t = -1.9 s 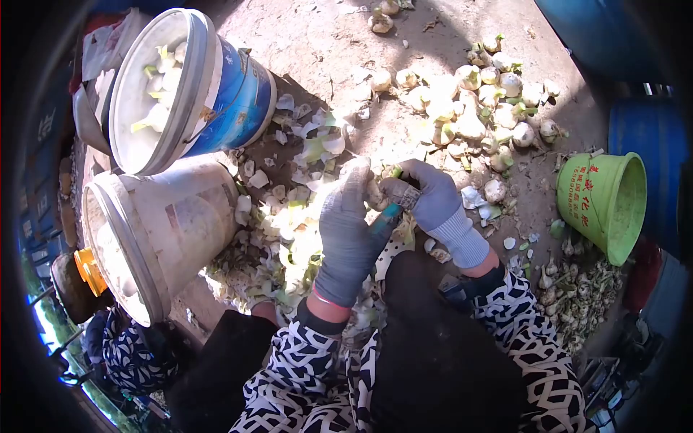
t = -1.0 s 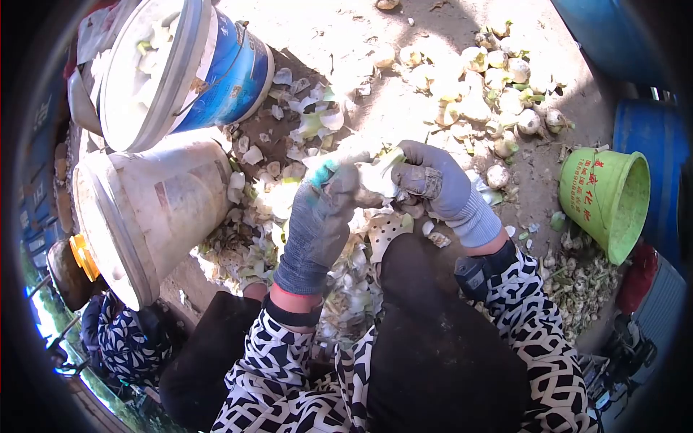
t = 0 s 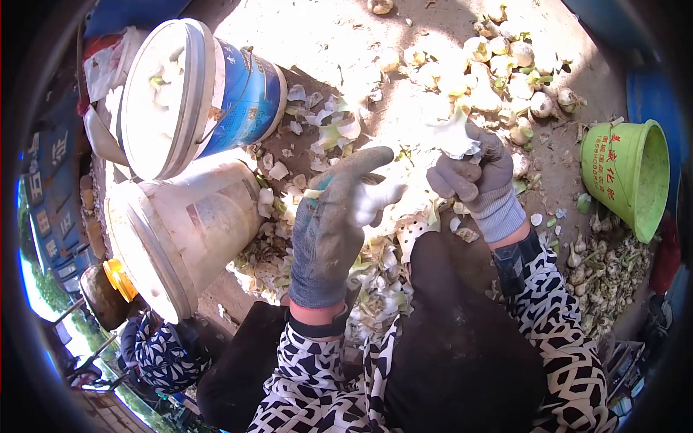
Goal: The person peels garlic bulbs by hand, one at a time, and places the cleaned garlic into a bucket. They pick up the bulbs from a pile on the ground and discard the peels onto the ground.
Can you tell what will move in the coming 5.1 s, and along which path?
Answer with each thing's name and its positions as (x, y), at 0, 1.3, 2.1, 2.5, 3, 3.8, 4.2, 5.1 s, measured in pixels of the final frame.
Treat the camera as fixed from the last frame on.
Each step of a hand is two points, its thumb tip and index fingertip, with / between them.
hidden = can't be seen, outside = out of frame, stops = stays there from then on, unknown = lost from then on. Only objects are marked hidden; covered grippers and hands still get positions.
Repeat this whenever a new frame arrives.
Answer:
garlic bulb: hidden hidden (406, 161) (414, 175) (379, 181) (296, 169) (116, 265) hidden
garlic bulb: hidden hidden hidden hidden hidden hidden (458, 78) (359, 165)
left hand: (373, 180)/(377, 153) (386, 173)/(378, 153) (425, 182)/(410, 143) (427, 192)/(408, 138) (358, 149)/(365, 146) (272, 155)/(294, 118) (110, 272)/(92, 253) (366, 184)/(350, 137)
right hand: (477, 134)/(463, 141) (471, 199)/(474, 178) (439, 173)/(448, 134) (431, 159)/(426, 153) (415, 183)/(382, 192) (415, 257)/(411, 235) (459, 105)/(443, 88) (393, 150)/(388, 150)

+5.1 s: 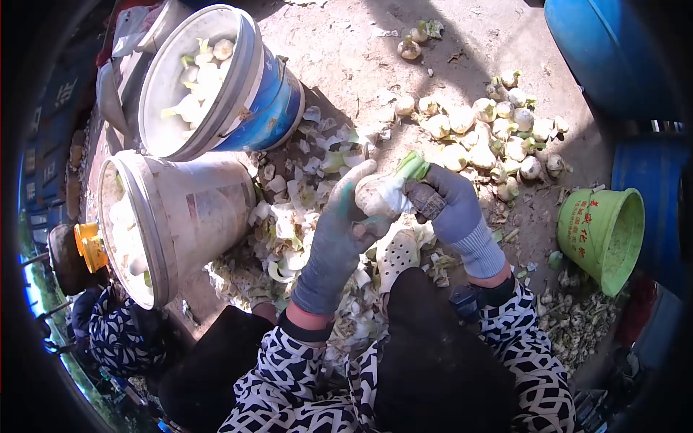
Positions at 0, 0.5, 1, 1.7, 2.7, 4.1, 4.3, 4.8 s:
garlic bulb: (377, 196) (364, 218) (301, 208) (293, 201) hidden hidden hidden hidden
garlic bulb: (456, 156) (456, 156) (456, 156) (456, 156) (479, 143) (351, 235) (289, 220) (282, 227)
left hand: (384, 214)/(373, 171) (373, 206)/(376, 189) (282, 184)/(304, 162) (262, 184)/(278, 156) (200, 207)/(159, 174) (367, 223)/(363, 204) (256, 189)/(289, 174) (254, 205)/(283, 171)
right hand: (408, 190)/(402, 189) (391, 211)/(369, 223) (435, 291)/(413, 263) (373, 267)/(365, 218) (460, 162)/(467, 148) (418, 212)/(395, 227) (469, 240)/(437, 212) (393, 235)/(395, 237)

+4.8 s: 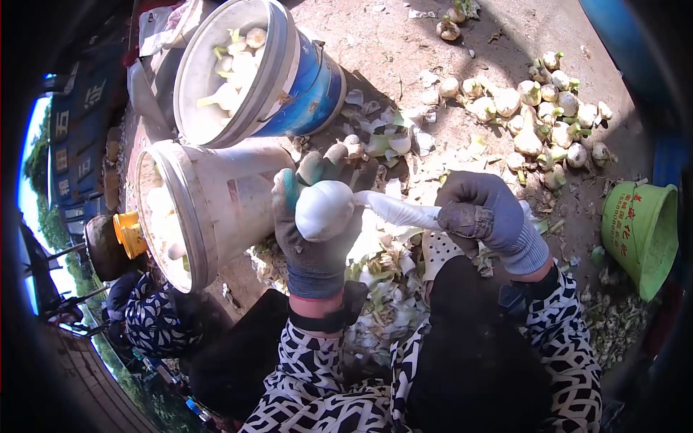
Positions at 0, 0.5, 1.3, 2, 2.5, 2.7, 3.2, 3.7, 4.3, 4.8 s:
garlic bulb: (324, 210) (168, 220) hidden hidden hidden hidden hidden hidden hidden hidden
garlic bulb: (527, 140) (527, 140) (486, 160) (428, 192) (404, 203) (369, 193) (378, 167) (356, 166) (387, 181) (165, 219)
left hand: (295, 188)/(325, 153) (152, 223)/(141, 203) (482, 195)/(466, 148) (428, 203)/(426, 173) (412, 209)/(417, 185) (334, 172)/(359, 153) (363, 176)/(363, 150) (325, 171)/(349, 155) (369, 184)/(369, 171) (174, 239)/(140, 228)
right hand: (441, 221)/(443, 223) (490, 189)/(496, 173) (495, 141)/(504, 149) (462, 185)/(449, 187) (466, 196)/(432, 184) (530, 258)/(495, 234) (386, 207)/(415, 185) (439, 193)/(440, 178) (428, 182)/(438, 184) (483, 200)/(492, 185)

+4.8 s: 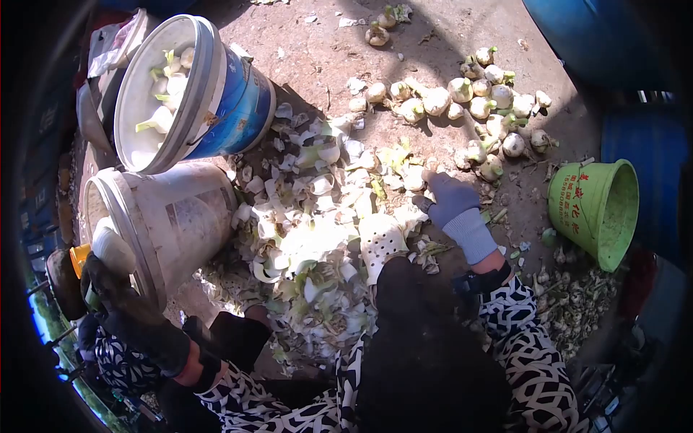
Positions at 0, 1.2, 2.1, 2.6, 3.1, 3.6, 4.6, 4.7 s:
garlic bulb: hidden (326, 235) (269, 196) (274, 199) (101, 271) hidden hidden hidden
garlic bulb: (412, 109) (412, 109) (412, 109) (412, 109) (396, 119) (328, 186) (303, 230) (268, 209)
left hand: (121, 269)/(91, 260) (342, 229)/(328, 195) (258, 184)/(273, 154) (231, 195)/(261, 167) (182, 222)/(130, 196) (338, 211)/(297, 173) (286, 212)/(304, 160) (236, 184)/(256, 142)
right hand: (415, 199)/(423, 184) (347, 228)/(336, 224) (472, 339)/(419, 323) (324, 257)/(324, 257) (397, 119)/(401, 109) (340, 172)/(339, 165) (436, 250)/(397, 219) (503, 306)/(461, 307)

